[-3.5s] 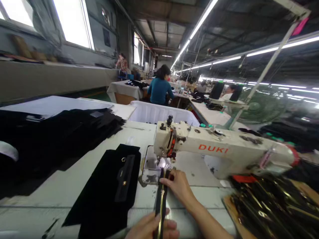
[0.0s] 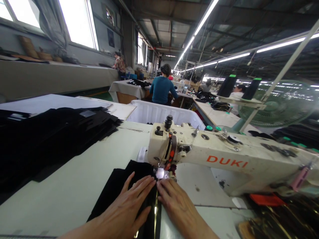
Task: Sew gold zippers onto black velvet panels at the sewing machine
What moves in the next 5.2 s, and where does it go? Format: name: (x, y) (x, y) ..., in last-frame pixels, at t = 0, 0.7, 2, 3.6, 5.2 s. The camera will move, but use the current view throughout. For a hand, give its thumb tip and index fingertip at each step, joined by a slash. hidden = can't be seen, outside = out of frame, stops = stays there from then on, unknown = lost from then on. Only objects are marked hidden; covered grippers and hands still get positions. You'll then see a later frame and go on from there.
black zipper with gold teeth: (156, 211) (156, 206) (156, 206) (158, 217) (156, 234)
black velvet panel with leather flap: (124, 200) (126, 196) (127, 198) (113, 213) (114, 217)
left hand: (148, 206)/(159, 182) (146, 199)/(158, 178) (148, 193)/(160, 178) outside/(146, 233) outside
right hand: (162, 198)/(156, 184) (161, 192)/(155, 178) (162, 188)/(156, 177) outside/(150, 238) outside

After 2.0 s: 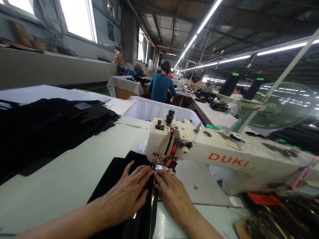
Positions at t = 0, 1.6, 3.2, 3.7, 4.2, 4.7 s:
black zipper with gold teeth: (153, 204) (154, 215) (152, 234) (151, 219) (153, 196) (152, 209)
black velvet panel with leather flap: (122, 196) (108, 209) (109, 213) (107, 212) (117, 189) (117, 191)
left hand: (145, 191)/(158, 175) outside/(142, 233) outside outside (140, 234)/(163, 220) outside/(157, 212)
right hand: (159, 186)/(154, 174) outside/(146, 238) outside (170, 203)/(153, 189) (168, 184)/(156, 175) (163, 176)/(158, 173)

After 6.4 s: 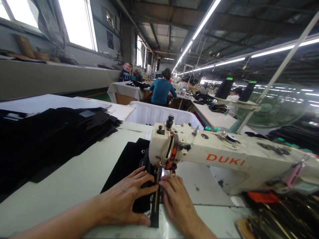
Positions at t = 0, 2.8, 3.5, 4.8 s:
black zipper with gold teeth: (157, 191) (155, 196) (156, 205) (155, 201)
black velvet panel with leather flap: (129, 174) (182, 193) (187, 203) (185, 198)
plain black velvet panel: hidden (40, 138) (120, 200) (121, 194)
left hand: (150, 226)/(164, 188) (55, 136)/(50, 145) (146, 223)/(158, 194) (141, 213)/(156, 190)
right hand: (168, 192)/(157, 183) (159, 212)/(152, 199) (167, 207)/(156, 192) (167, 204)/(156, 188)

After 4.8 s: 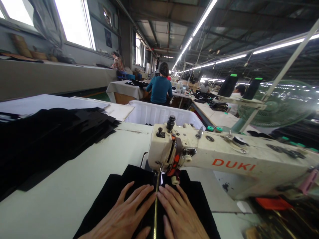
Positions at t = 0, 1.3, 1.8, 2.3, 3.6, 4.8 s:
black zipper with gold teeth: (156, 209) (159, 225) (159, 216) (160, 215) (158, 219) (157, 191)
black velvet panel with leather flap: (188, 206) (194, 235) (197, 229) (198, 230) (196, 230) (186, 199)
plain black velvet panel: (119, 202) (113, 227) (108, 232) (107, 237) (111, 230) (124, 187)
left hand: (141, 223)/(157, 197) outside/(160, 225) outside outside outside outside/(157, 227)
right hand: (168, 213)/(156, 194) outside/(161, 209) outside outside outside (158, 215)/(154, 216)

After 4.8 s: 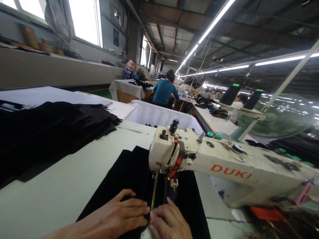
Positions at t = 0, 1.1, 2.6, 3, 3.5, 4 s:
black zipper with gold teeth: (154, 193) (156, 181) hidden (155, 182) (156, 175) hidden
black velvet panel with leather flap: (182, 202) (185, 191) hidden (185, 186) (186, 183) (186, 181)
plain black velvet panel: (122, 186) (128, 176) (128, 169) (128, 168) (131, 163) (131, 161)
left hand: outside/(153, 228) (132, 206)/(156, 200) (135, 198)/(155, 194) (133, 200)/(156, 194) (135, 190)/(156, 184) (139, 186)/(155, 180)
right hand: (153, 217)/(150, 218) (161, 200)/(151, 196) unknown

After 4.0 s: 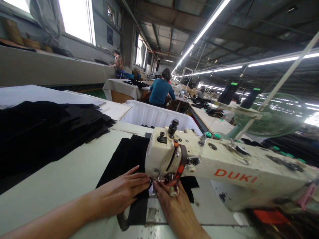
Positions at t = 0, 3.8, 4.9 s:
right hand: (161, 191)/(152, 182) outside (152, 226)/(144, 210)

